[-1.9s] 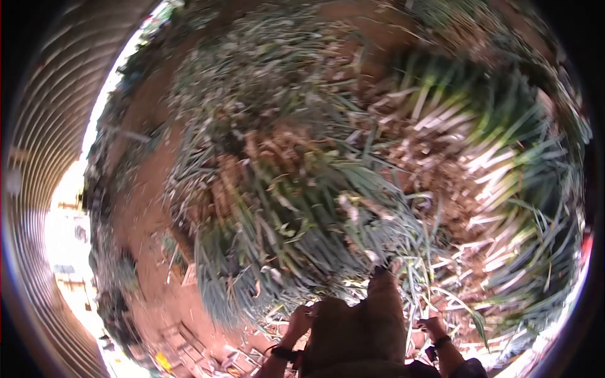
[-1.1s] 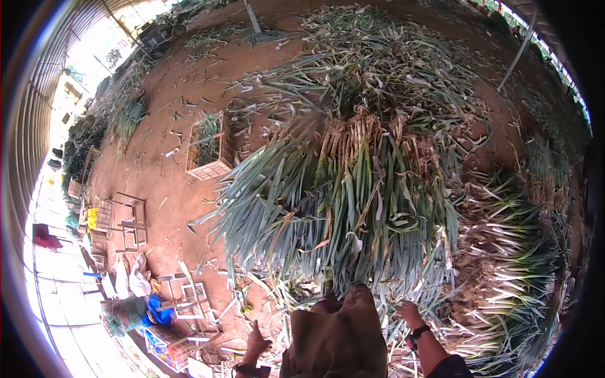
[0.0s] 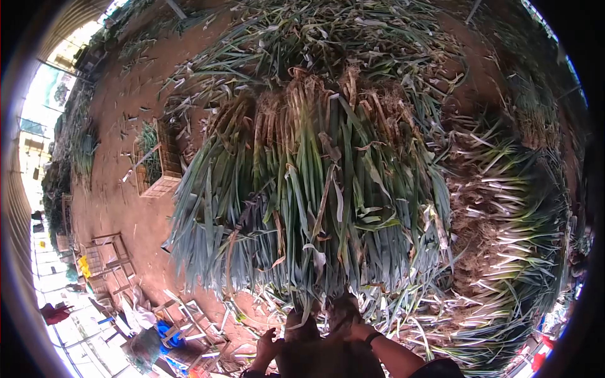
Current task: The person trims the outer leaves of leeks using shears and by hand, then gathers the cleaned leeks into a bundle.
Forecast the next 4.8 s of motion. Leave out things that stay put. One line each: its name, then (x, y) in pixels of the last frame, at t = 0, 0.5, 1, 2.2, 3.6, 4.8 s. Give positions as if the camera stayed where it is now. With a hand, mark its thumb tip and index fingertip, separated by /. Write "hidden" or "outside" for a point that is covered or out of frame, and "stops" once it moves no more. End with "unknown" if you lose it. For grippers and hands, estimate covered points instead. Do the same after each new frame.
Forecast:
dark metal trimming tool: (252, 211) (252, 211) (245, 235) (185, 281) (140, 231) (172, 244)
slender leek: hidden hidden hidden hidden (219, 161) (230, 232)
left hand: (284, 340)/(272, 329) (253, 250)/(248, 239) (239, 255)/(240, 246) (186, 310)/(181, 289) (140, 249)/(138, 238) (171, 262)/(169, 246)
right hand: (338, 342)/(353, 313) (332, 343)/(352, 317) (310, 347)/(332, 324) (166, 295)/(179, 294) (212, 170)/(222, 166) (221, 248)/(234, 245)

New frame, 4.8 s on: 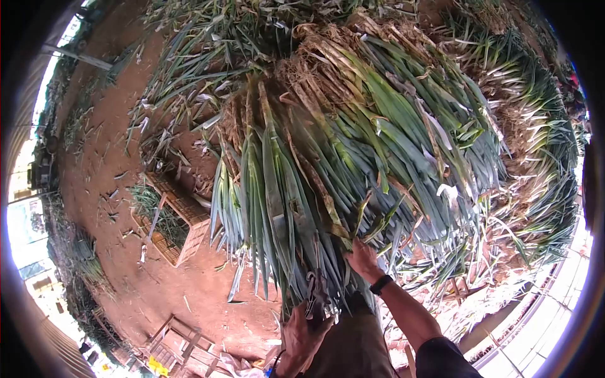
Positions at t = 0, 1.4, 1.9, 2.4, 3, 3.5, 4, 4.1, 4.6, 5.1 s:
dark metal trimming tool: (314, 298) (372, 302) (356, 260) (363, 281) (367, 279) (347, 277) (351, 277) (347, 282) (292, 287) (251, 295)
slender leek: (340, 232) (378, 258) (379, 259) (383, 256) (441, 189) (415, 190) (414, 204) (411, 201) hidden hidden
thick leek: (270, 137) (270, 137) (270, 137) (270, 137) (270, 137) (270, 137) (270, 137) (270, 137) (270, 137) (295, 139)
left hand: (330, 318)/(308, 302) (389, 316)/(370, 313) (372, 265)/(351, 265) (379, 296)/(360, 295) (375, 303)/(356, 289) (358, 307)/(333, 290) (364, 306)/(340, 287) (358, 307)/(334, 290) (305, 308)/(281, 290) (264, 317)/(241, 295)
right hand: (343, 256)/(354, 243) (385, 285)/(390, 258) (390, 289)/(392, 267) (393, 284)/(390, 266) (445, 231)/(444, 204) (423, 211)/(424, 191) (420, 221)/(421, 202) (415, 222)/(417, 204) (255, 81)/(283, 49) (299, 171)/(299, 138)

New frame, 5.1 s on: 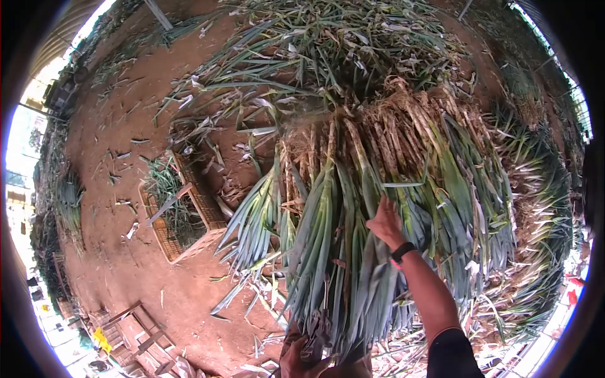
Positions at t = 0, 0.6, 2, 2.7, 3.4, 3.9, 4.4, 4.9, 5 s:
dark metal trimming tool: (317, 335) (392, 339) (388, 302) (278, 305) (382, 347) (396, 297) (405, 291) (382, 314) (369, 314)
thick leek: (372, 189) (406, 291) (495, 248) (479, 231) (479, 231) (479, 231) (479, 231) hidden hidden
leafy leek: (328, 175) (328, 175) (328, 175) (328, 180) (398, 287) (401, 307) (422, 304) (483, 234) (479, 231)
left hand: (327, 358)/(304, 334) (397, 359)/(384, 349) (392, 322)/(380, 307) (292, 334)/(268, 314) (384, 371)/(371, 357) (406, 315)/(388, 309) (415, 309)/(401, 302) (386, 337)/(373, 322) (374, 337)/(358, 322)
right hand: (373, 222)/(384, 192) (394, 334)/(414, 303) (498, 284)/(499, 261) (312, 208)/(336, 182) (394, 325)/(410, 293) (410, 331)/(414, 310) (424, 327)/(443, 298) (487, 264)/(498, 239) (460, 252)/(471, 231)

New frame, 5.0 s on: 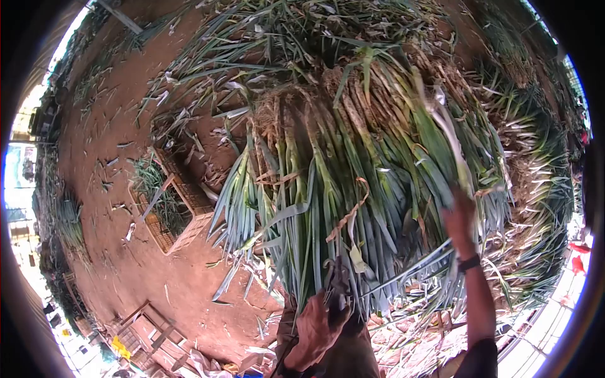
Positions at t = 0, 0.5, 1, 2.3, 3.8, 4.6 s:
dark metal trimming tool: (337, 282) (317, 284) (365, 307) (351, 269) (371, 296) (375, 216)
slender leek: hidden (341, 185) (376, 261) (502, 175) (485, 183) (485, 183)
slender leek: hidden hidden hidden (361, 176) (381, 247) (402, 270)
left hand: (347, 308)/(326, 291) (330, 310)/(307, 295) (368, 328)/(355, 318) (361, 289)/(341, 275) (374, 312)/(364, 303) (382, 232)/(365, 228)
right hand: (444, 210)/(453, 185) (342, 201)/(346, 183) (384, 287)/(389, 267) (495, 210)/(507, 191) (377, 271)/(387, 263) (399, 290)/(401, 281)

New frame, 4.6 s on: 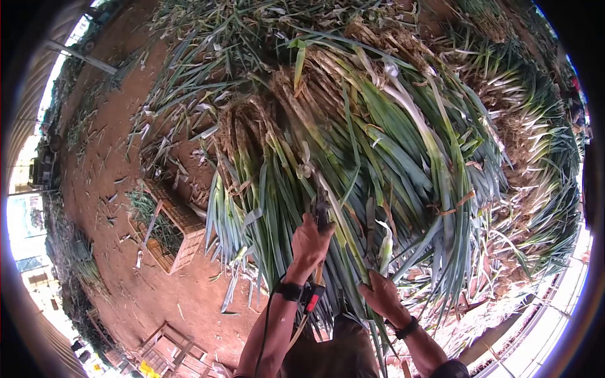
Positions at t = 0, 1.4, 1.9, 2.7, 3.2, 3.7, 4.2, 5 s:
dark metal trimming tool: (320, 210) (237, 276) (298, 298) (299, 215) (288, 215) (281, 255) (242, 274) (240, 291)
slender leek: (360, 265) (444, 140) (444, 140) (444, 140) hidden hidden hidden hidden
long leek: (291, 161) (269, 171) (311, 229) (329, 230) (319, 213) (426, 194) (394, 171) (394, 171)
large thick leek: hidden hidden hidden hidden hidden hidden (290, 183) (304, 235)
left hand: (331, 226)/(312, 224) (251, 301)/(230, 286) (306, 324)/(296, 312) (312, 231)/(294, 225) (294, 226)/(279, 225) (293, 271)/(274, 258) (258, 292)/(240, 281) (251, 311)/(236, 296)
right hand: (362, 286)/(366, 275) (303, 214)/(300, 207) (357, 283)/(349, 274) (369, 287)/(365, 284) (318, 229)/(327, 214) (420, 221)/(424, 198) (344, 217)/(350, 200) (302, 265)/(307, 245)

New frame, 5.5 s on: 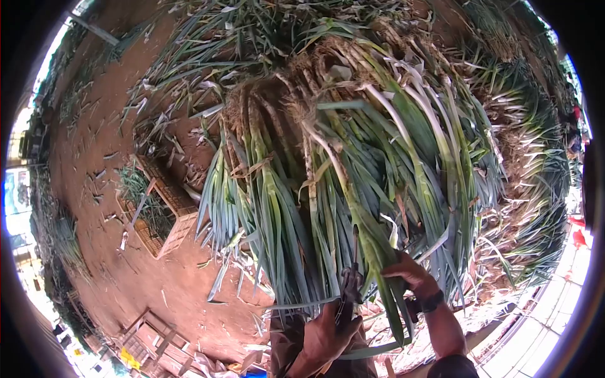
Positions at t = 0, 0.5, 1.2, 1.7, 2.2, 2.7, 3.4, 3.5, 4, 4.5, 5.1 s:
dark metal trimming tool: (349, 288) (344, 202) (327, 227) (268, 253) (279, 276) (351, 296) (347, 161) (344, 164) (355, 248) (266, 270) (245, 268)
large thick leek: (364, 225) (363, 216) (455, 223) (401, 197) (401, 197) (401, 197) (401, 197) (401, 197) (437, 153) (400, 134) (400, 134)
thin leek: (316, 227) (316, 227) (316, 227) (316, 227) (317, 225) (359, 220) (372, 220) (393, 209) (484, 158) (444, 140) (444, 140)
leafy leek: hidden hidden hidden (266, 169) (266, 169) (266, 169) (266, 169) (266, 169) (266, 169) (266, 169) (280, 181)
left hand: (359, 320)/(341, 301) (356, 220)/(335, 215) (339, 252)/(324, 237) (285, 272)/(265, 257) (290, 301)/(269, 281) (358, 318)/(342, 303) (356, 177)/(339, 179) (358, 175)/(341, 178) (363, 270)/(346, 253) (284, 289)/(257, 274) (259, 292)/(238, 277)
right hand: (382, 274)/(377, 254) (390, 269)/(383, 258) (474, 273)/(475, 251) (477, 149)/(487, 135) (321, 242)/(333, 219) (361, 251)/(364, 227) (366, 245)/(367, 226) (384, 235)/(384, 219) (485, 178)/(488, 157) (266, 207)/(277, 185) (293, 206)/(300, 172)

